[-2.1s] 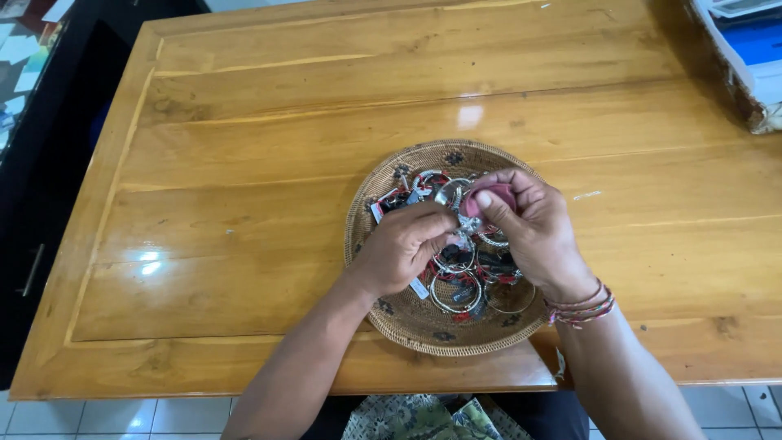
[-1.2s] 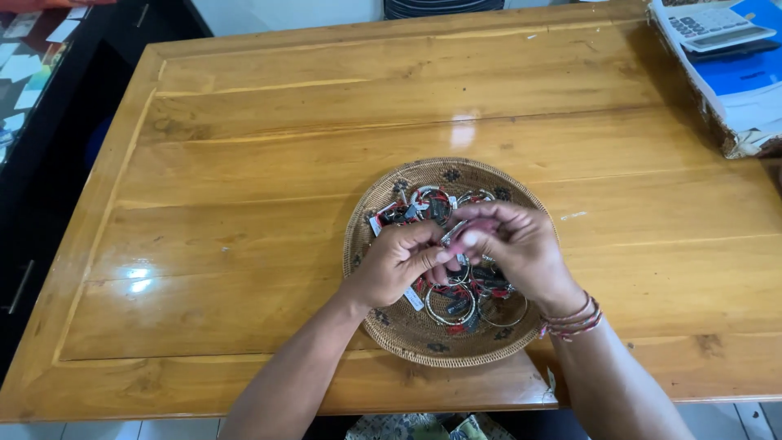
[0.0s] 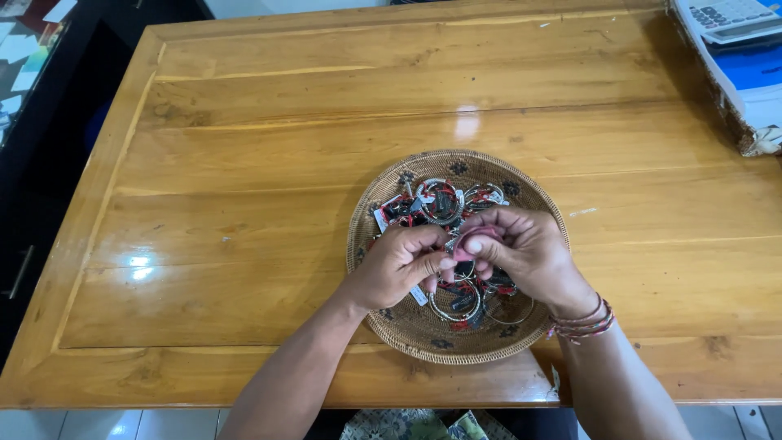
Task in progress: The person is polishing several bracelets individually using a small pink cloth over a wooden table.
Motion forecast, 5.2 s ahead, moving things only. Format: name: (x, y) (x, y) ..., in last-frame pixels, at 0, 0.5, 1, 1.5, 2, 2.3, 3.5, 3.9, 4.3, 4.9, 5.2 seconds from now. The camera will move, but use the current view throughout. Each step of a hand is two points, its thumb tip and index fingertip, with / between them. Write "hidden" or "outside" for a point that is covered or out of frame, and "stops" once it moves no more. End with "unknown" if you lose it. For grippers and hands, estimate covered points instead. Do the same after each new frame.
small pink polishing cloth: (477, 241) (479, 220) (463, 231) (461, 234) (472, 237) (471, 238) (475, 242) (484, 254) (499, 261) (493, 273) (478, 275)
left hand: (454, 259)/(454, 268) (449, 251)/(449, 261) (461, 254)/(455, 256) (464, 265)/(456, 262) (466, 271)/(458, 273) (472, 271)/(458, 278) (464, 268)/(461, 272) (461, 263)/(456, 272) (464, 267)/(462, 274) stops
right hand: (470, 243)/(460, 231) (486, 219)/(464, 213) (465, 224)/(455, 210) (468, 226)/(458, 215) (465, 228)/(458, 221) (471, 228)/(455, 223) (477, 222)/(473, 251) (488, 227)/(478, 257) (495, 232)/(488, 260) (481, 238)/(480, 271) (470, 238)/(468, 258)

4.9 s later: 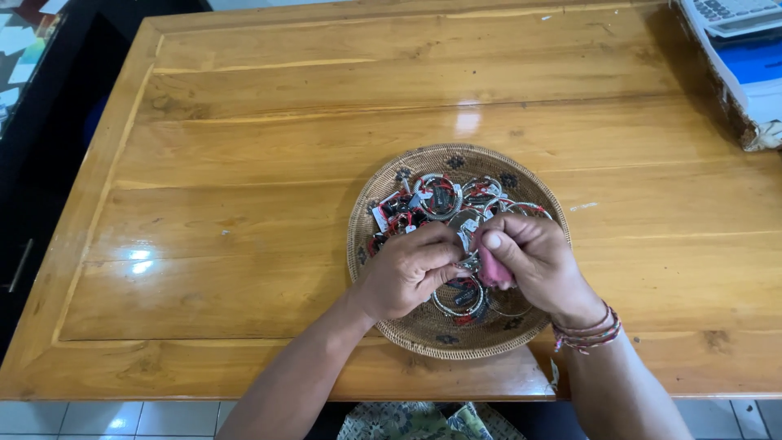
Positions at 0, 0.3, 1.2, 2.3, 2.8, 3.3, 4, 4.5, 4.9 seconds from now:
small pink polishing cloth: (494, 265) (478, 267) (466, 259) (457, 263) (477, 241) (463, 253) (461, 234) (459, 248) (482, 231)
left hand: (464, 267)/(469, 265) (465, 264)/(458, 266) (471, 265)/(457, 265) (466, 270)/(469, 255) (464, 272)/(470, 258) (464, 271)/(473, 258) (456, 249)/(469, 245) (452, 242)/(470, 235) (448, 248)/(457, 236)
right hand: (482, 230)/(481, 263) (471, 230)/(469, 250) (473, 232)/(468, 233) (454, 255)/(464, 202) (491, 216)/(474, 210) (477, 226)/(462, 211) (474, 232)/(466, 222) (469, 238)/(455, 225) (484, 223)/(472, 215)

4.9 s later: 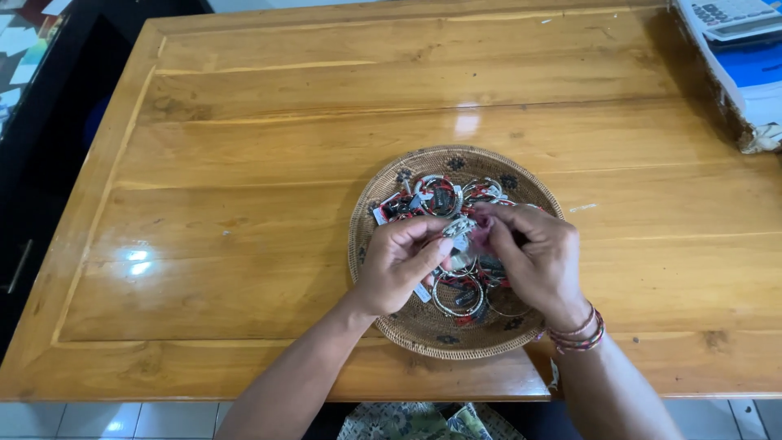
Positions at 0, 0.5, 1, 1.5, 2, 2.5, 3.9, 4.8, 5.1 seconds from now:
small pink polishing cloth: (481, 231) (486, 221) (491, 210) (488, 221) (507, 200) (523, 204) (517, 240) (511, 242) (537, 234)
wide ornate silver bracelet: (458, 230) (474, 249) (469, 239) (427, 296) (420, 295) stops
thin silver bangle: hidden hidden hidden hidden hidden hidden (484, 239) (487, 234) (490, 218)
left hand: (448, 248)/(457, 237) (457, 258)/(471, 254) (457, 253)/(457, 252) (417, 307)/(414, 315) (408, 317)/(402, 320) (409, 318)/(402, 308) (468, 246)/(471, 246) (474, 242)/(477, 242) (477, 220)/(478, 223)
right hand: (484, 224)/(472, 216) (497, 219)/(481, 242) (496, 211)/(478, 215) (491, 221)/(484, 219) (514, 198)/(504, 192) (523, 207)/(507, 193) (506, 247)/(501, 230) (502, 242)/(502, 230) (525, 236)/(523, 224)

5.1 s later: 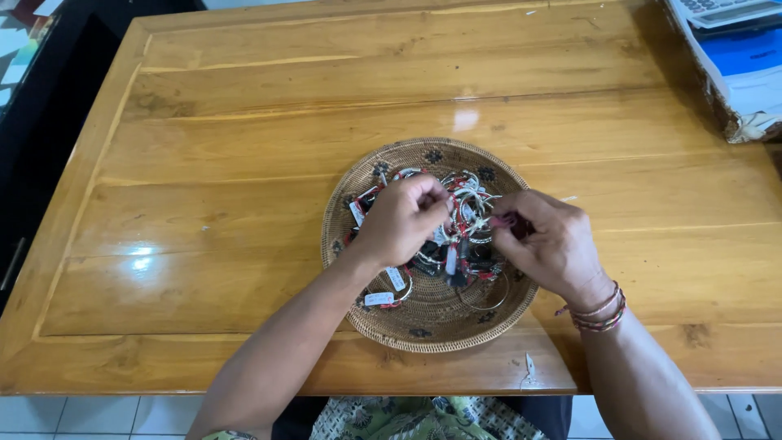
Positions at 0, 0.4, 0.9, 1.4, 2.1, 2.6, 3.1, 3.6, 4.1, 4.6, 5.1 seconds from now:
small pink polishing cloth: (508, 224) (513, 232) (482, 244) (512, 216) (488, 214) (467, 209) (461, 194) (491, 187) (463, 203) (451, 211) (475, 195)
thin silver bangle: (462, 208) (463, 205) (450, 239) (419, 198) (445, 190) (441, 187) (437, 182) (429, 177) (433, 185) (442, 192) (447, 190)
left hand: (449, 209)/(451, 213) (456, 206)/(457, 220) (445, 219)/(449, 234) (421, 194)/(423, 198) (430, 201)/(443, 205) (445, 217)/(452, 217) (441, 213)/(438, 219) (434, 202)/(451, 197) (436, 203)/(439, 217) (450, 224)/(446, 238) (442, 212)/(450, 227)
right hand: (497, 226)/(494, 213) (500, 221)/(504, 215) (489, 243)/(489, 248) (508, 207)/(506, 205) (479, 208)/(479, 195) (470, 194)/(463, 188) (466, 210)/(463, 187) (483, 189)/(484, 190) (458, 204)/(454, 193) (455, 214)/(460, 206) (482, 196)/(474, 219)

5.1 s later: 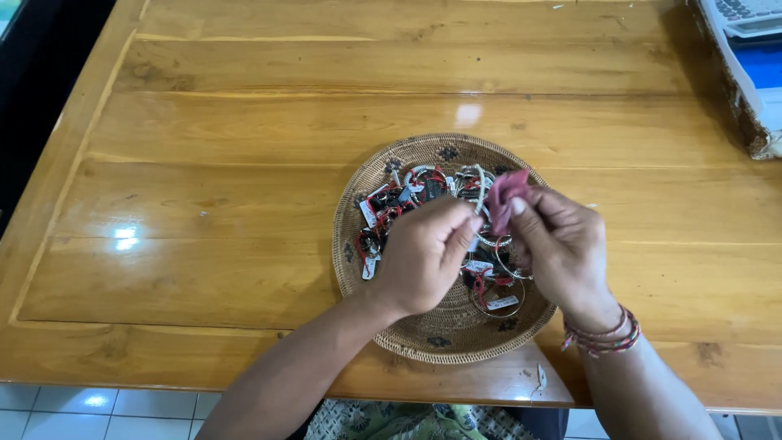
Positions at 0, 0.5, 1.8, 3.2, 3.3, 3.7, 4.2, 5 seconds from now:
small pink polishing cloth: (505, 200) (471, 205) (483, 204) (496, 218) (497, 234) (497, 226) (516, 212) (499, 242)
thin silver bangle: (478, 193) (453, 179) (430, 186) (479, 232) (485, 209) (485, 231) (483, 215) (475, 221)
left hand: (470, 217)/(477, 233) (472, 198)/(474, 216) (471, 220)/(474, 217) (483, 252)/(482, 275) (471, 247)/(470, 260) (487, 252)/(487, 265) (481, 233)/(501, 221) (465, 217)/(487, 202)
right hand: (513, 202)/(502, 226) (493, 218)/(506, 202) (494, 226)/(496, 216) (501, 213)/(494, 235) (489, 224)/(487, 235) (517, 206)/(496, 230) (532, 195)/(513, 232) (507, 220)/(490, 243)

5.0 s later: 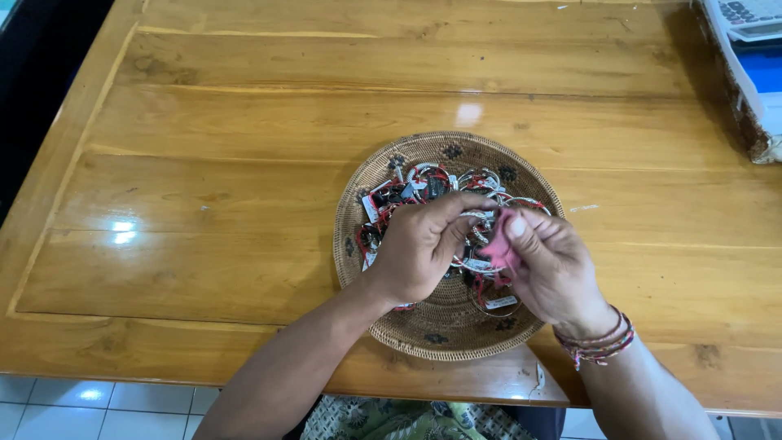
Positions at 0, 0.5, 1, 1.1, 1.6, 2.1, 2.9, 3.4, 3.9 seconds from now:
small pink polishing cloth: (502, 242) (499, 236) (495, 238) (502, 237) (492, 245) (500, 246) (496, 254) (492, 273) (501, 253)
thin silver bangle: (479, 220) (479, 218) (461, 223) (472, 222) (462, 223) (472, 221) (475, 222) (471, 233) (479, 258)
left hand: (469, 216)/(492, 201) (466, 208)/(477, 232) (467, 206)/(449, 232) (480, 220)/(456, 242) (466, 209)/(444, 233) (462, 198)/(458, 232) (457, 203)/(472, 229) (461, 203)/(482, 219) (475, 234)/(485, 246)
right hand: (511, 220)/(493, 242) (511, 212)/(485, 238) (502, 222)/(489, 246) (515, 209)/(492, 246) (494, 237)/(481, 241) (506, 227)/(487, 243) (515, 227)/(497, 260) (495, 256)/(478, 275) (496, 238)/(489, 252)

